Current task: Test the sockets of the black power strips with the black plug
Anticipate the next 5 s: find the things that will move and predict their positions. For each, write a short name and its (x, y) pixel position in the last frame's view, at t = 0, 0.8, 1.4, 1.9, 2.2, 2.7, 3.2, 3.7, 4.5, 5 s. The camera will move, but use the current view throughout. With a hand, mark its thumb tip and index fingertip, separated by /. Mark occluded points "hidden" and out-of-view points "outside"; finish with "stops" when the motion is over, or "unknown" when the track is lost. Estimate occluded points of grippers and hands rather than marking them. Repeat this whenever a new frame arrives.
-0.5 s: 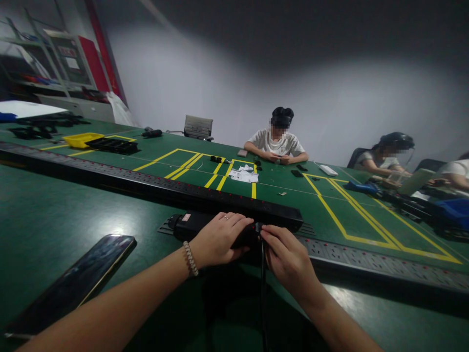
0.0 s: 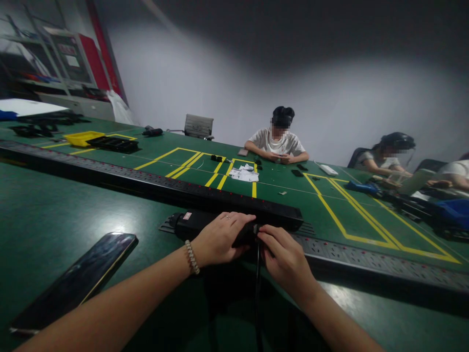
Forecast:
black plug with cable: (257, 230) (259, 230) (261, 230) (268, 224) (274, 225) (267, 225) (258, 226) (254, 226) (249, 226) (249, 229)
long black power strip: (322, 252) (323, 253) (321, 253) (321, 254) (320, 254) (316, 251) (312, 250) stops
left hand: (246, 245)/(256, 218) (246, 246)/(259, 218) (245, 247)/(258, 218) (253, 250)/(254, 215) (252, 252)/(252, 216) (230, 239)/(234, 208) (243, 243)/(246, 214) (244, 243)/(246, 215) (243, 242)/(250, 214) (242, 242)/(251, 216)
right hand: (266, 242)/(255, 236) (264, 243)/(253, 236) (265, 248)/(254, 241) (272, 249)/(261, 238) (276, 244)/(271, 237) (271, 239)/(269, 232) (262, 236)/(259, 229) (258, 237)/(252, 229) (255, 235)/(246, 229) (257, 241)/(245, 235)

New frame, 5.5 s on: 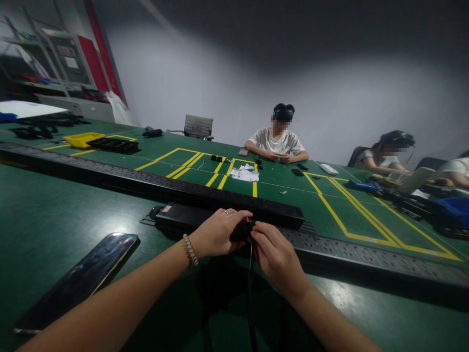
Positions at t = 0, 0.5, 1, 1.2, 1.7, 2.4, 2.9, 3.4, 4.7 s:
black plug with cable: (251, 227) (250, 225) (251, 225) (250, 225) (267, 223) (278, 228) (268, 227) (260, 226) (256, 226)
long black power strip: (314, 247) (311, 247) (311, 247) (310, 246) (311, 249) (303, 248) (293, 244) stops
left hand: (244, 241)/(253, 215) (243, 241)/(254, 215) (241, 241)/(253, 214) (240, 240)/(254, 214) (247, 245)/(252, 217) (245, 251)/(248, 215) (236, 243)/(242, 213) (240, 242)/(250, 217) (243, 243)/(251, 218)
right hand: (258, 240)/(246, 234) (255, 239)/(243, 235) (259, 237)/(251, 221) (258, 236)/(251, 220) (267, 229)/(266, 216) (279, 234)/(278, 225) (270, 234)/(268, 222) (263, 232)/(259, 221) (261, 233)/(252, 224)

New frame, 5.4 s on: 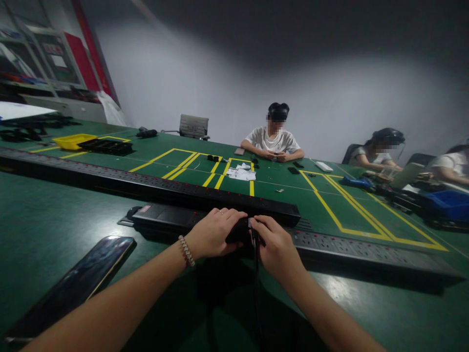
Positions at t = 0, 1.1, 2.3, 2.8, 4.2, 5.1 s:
black plug with cable: (252, 225) (250, 227) (262, 223) (266, 225) (249, 224) (251, 228)
long black power strip: (289, 242) (293, 241) (291, 242) (275, 237) stops
left hand: (240, 242)/(247, 217) (240, 243)/(246, 223) (242, 244)/(247, 223) (227, 239)/(233, 211) (239, 241)/(246, 216) (238, 242)/(246, 221)
right hand: (258, 232)/(248, 220) (257, 235)/(246, 225) (264, 228)/(264, 222) (267, 232)/(267, 221) (255, 234)/(245, 221) (251, 235)/(247, 225)

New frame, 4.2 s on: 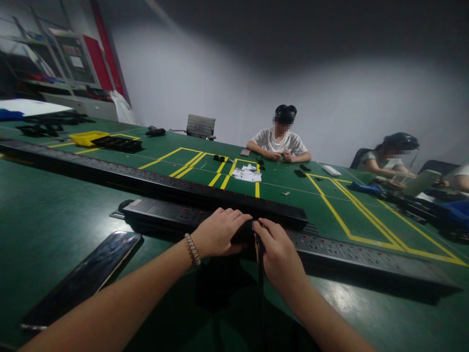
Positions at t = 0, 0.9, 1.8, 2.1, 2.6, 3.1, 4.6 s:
black plug with cable: (256, 227) (257, 230) (256, 229) (272, 222) (281, 225) (264, 225) (261, 225)
long black power strip: (283, 243) (283, 243) (283, 242) (283, 242) (270, 236) (266, 235) (261, 235)
left hand: (245, 243)/(252, 218) (244, 244)/(253, 223) (247, 245)/(252, 226) (247, 245)/(253, 225) (235, 242)/(243, 212) (244, 244)/(250, 215) (245, 244)/(252, 222)
right hand: (262, 237)/(252, 223) (258, 237)/(254, 227) (260, 236)/(255, 227) (271, 229)/(271, 221) (280, 231)/(284, 222) (267, 234)/(264, 222) (264, 231)/(257, 220)

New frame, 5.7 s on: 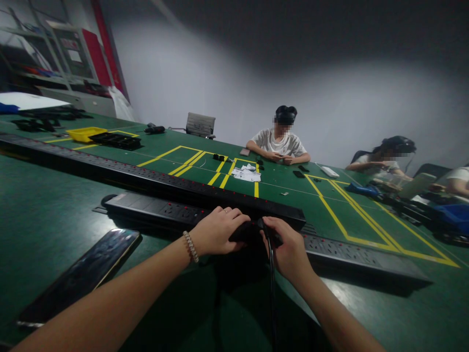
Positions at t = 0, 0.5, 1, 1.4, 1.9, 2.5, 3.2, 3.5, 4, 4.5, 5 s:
black plug with cable: (263, 226) (260, 225) (258, 229) (258, 229) (258, 228) (281, 225) (269, 226) (266, 224) (266, 225) (265, 226) (261, 226)
long black power strip: (265, 235) (265, 235) (264, 236) (265, 236) (266, 235) (266, 236) (251, 231) stops
right hand: (266, 232)/(261, 222) (268, 234)/(258, 222) (265, 235)/(254, 226) (261, 235)/(254, 226) (261, 234)/(255, 226) (279, 229)/(282, 221) (271, 232)/(271, 224) (269, 231)/(266, 222) (269, 231)/(265, 224) (268, 233)/(262, 225) (266, 232)/(259, 225)

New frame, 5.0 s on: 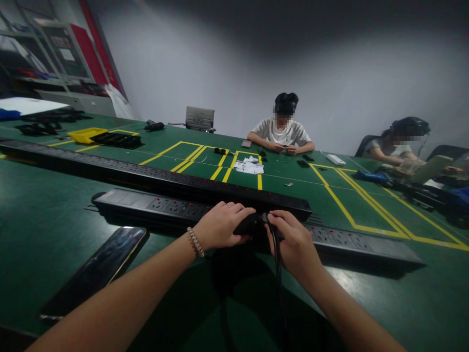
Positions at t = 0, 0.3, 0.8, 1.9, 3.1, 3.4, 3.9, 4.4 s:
right hand: (271, 225)/(264, 219) (270, 226)/(264, 220) (273, 225)/(275, 222) (272, 228)/(259, 222) (269, 228)/(261, 227) (269, 228)/(263, 227) (270, 229)/(264, 227) (276, 225)/(270, 214)

